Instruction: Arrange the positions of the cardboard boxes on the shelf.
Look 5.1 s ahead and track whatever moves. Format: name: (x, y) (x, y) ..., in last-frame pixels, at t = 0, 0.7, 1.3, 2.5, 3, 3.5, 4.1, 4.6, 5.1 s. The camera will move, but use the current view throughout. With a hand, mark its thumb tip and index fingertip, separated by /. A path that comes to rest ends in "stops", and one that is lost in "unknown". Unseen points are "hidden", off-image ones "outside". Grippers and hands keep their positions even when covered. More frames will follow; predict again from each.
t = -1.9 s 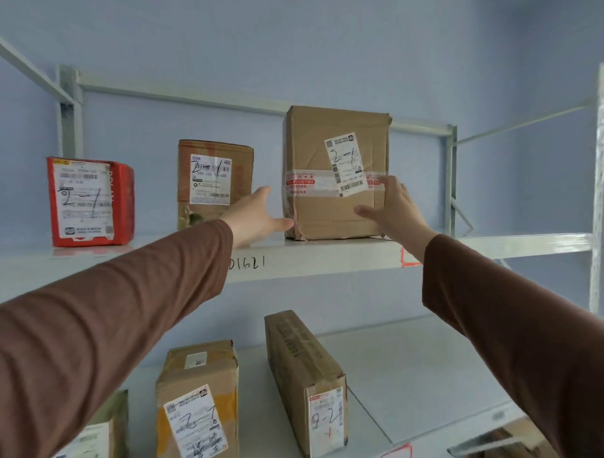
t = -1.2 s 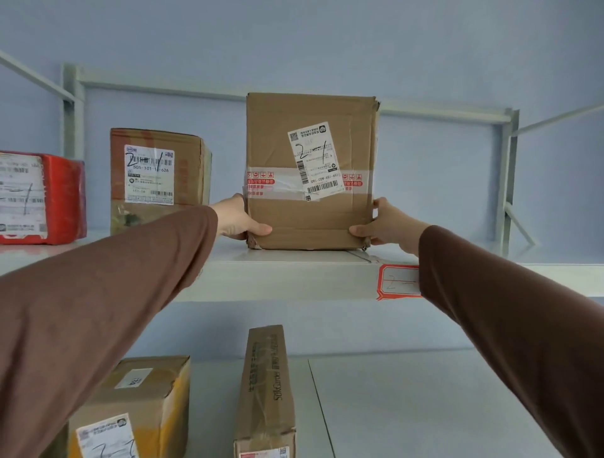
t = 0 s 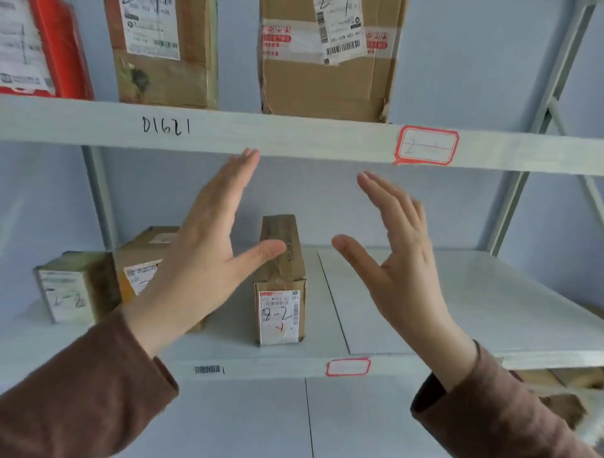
long narrow cardboard box: (280, 281) (280, 276) (285, 266) (270, 265) stops
cardboard box with yellow tape: (146, 269) (146, 269) (146, 269) (183, 272) (185, 266) (191, 268) stops
small greenish cardboard box: (77, 287) (77, 287) (77, 287) (77, 287) (77, 287) (77, 287) (76, 282) (64, 279) (33, 291)
left hand: (283, 245)/(254, 152) (272, 305)/(266, 260) (275, 291)/(259, 243) (160, 305)/(140, 260) (156, 297)/(132, 253) (55, 303)/(19, 257) (73, 303)/(66, 275) (67, 305)/(40, 269) (159, 355)/(165, 296)
right hand: (339, 232)/(364, 179) (290, 297)/(293, 263) (292, 280)/(305, 246) (185, 298)/(202, 283) (186, 287)/(219, 262) (74, 307)/(110, 271) (97, 302)/(116, 276) (88, 298)/(119, 273) (172, 357)/(206, 311)

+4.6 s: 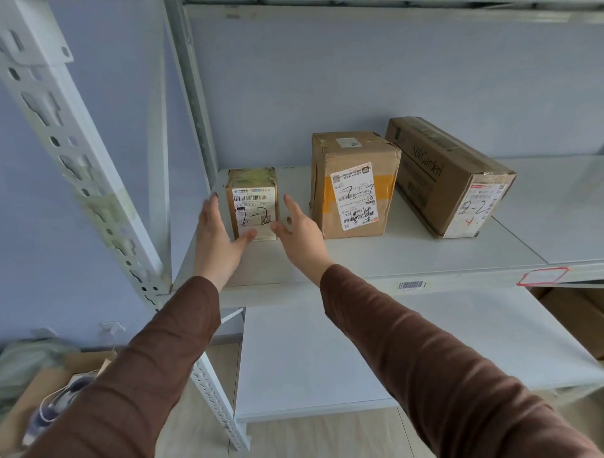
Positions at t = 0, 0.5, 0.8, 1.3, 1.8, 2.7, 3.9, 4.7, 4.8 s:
small greenish cardboard box: (253, 203) (264, 214) hidden hidden hidden hidden hidden hidden hidden
left hand: (254, 230)/(214, 195) (398, 272)/(399, 212) outside unknown
right hand: (272, 222)/(288, 195) (426, 272)/(459, 226) outside unknown

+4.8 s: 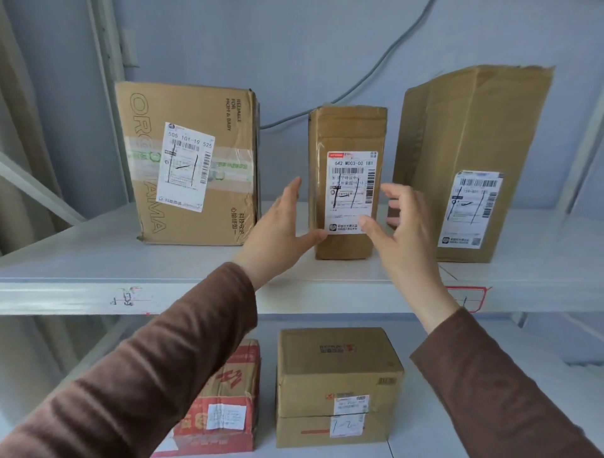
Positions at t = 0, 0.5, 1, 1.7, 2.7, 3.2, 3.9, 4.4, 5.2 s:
small narrow cardboard box: (346, 182) (336, 180) (334, 177) stops
tall cardboard box: (469, 165) (469, 165) (469, 165) (469, 165) (436, 163) (422, 226) stops
wide brown cardboard box with red logo: (338, 386) (338, 386) (338, 386) (338, 386) (338, 386) (338, 386) (338, 386) (334, 375) (339, 357)
left hand: (326, 231)/(298, 174) (323, 229)/(311, 193) (319, 231)/(307, 197) (381, 233)/(359, 172) (429, 235)/(412, 210) (444, 235)/(412, 197) (338, 405)/(328, 361) (307, 397)/(293, 351) (310, 376)/(295, 331)
right hand: (362, 218)/(380, 188) (339, 221)/(349, 199) (339, 220)/(351, 197) (412, 219)/(426, 188) (449, 228)/(456, 204) (474, 227)/(494, 189) (408, 391)/(406, 350) (383, 383)/(381, 342) (378, 364)/(386, 325)

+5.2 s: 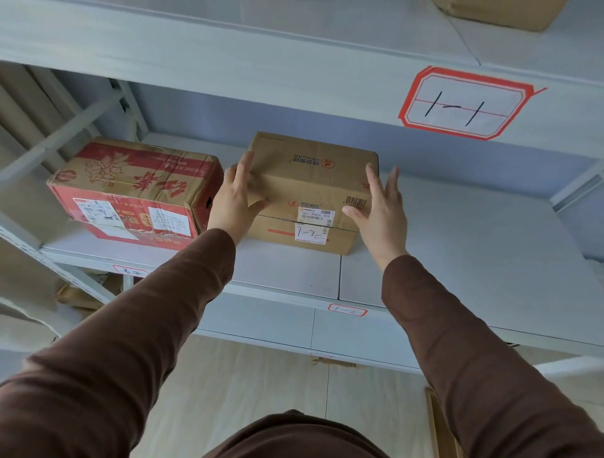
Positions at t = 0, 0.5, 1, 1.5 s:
red printed cardboard box: (134, 194) (134, 194) (135, 194) (147, 177)
left hand: (265, 203)/(250, 150) (153, 203)/(107, 154) (101, 216)/(65, 169) (117, 194)/(82, 157)
right hand: (345, 207)/(370, 165) (197, 224)/(211, 179) (187, 218)/(186, 176) (197, 199)/(199, 161)

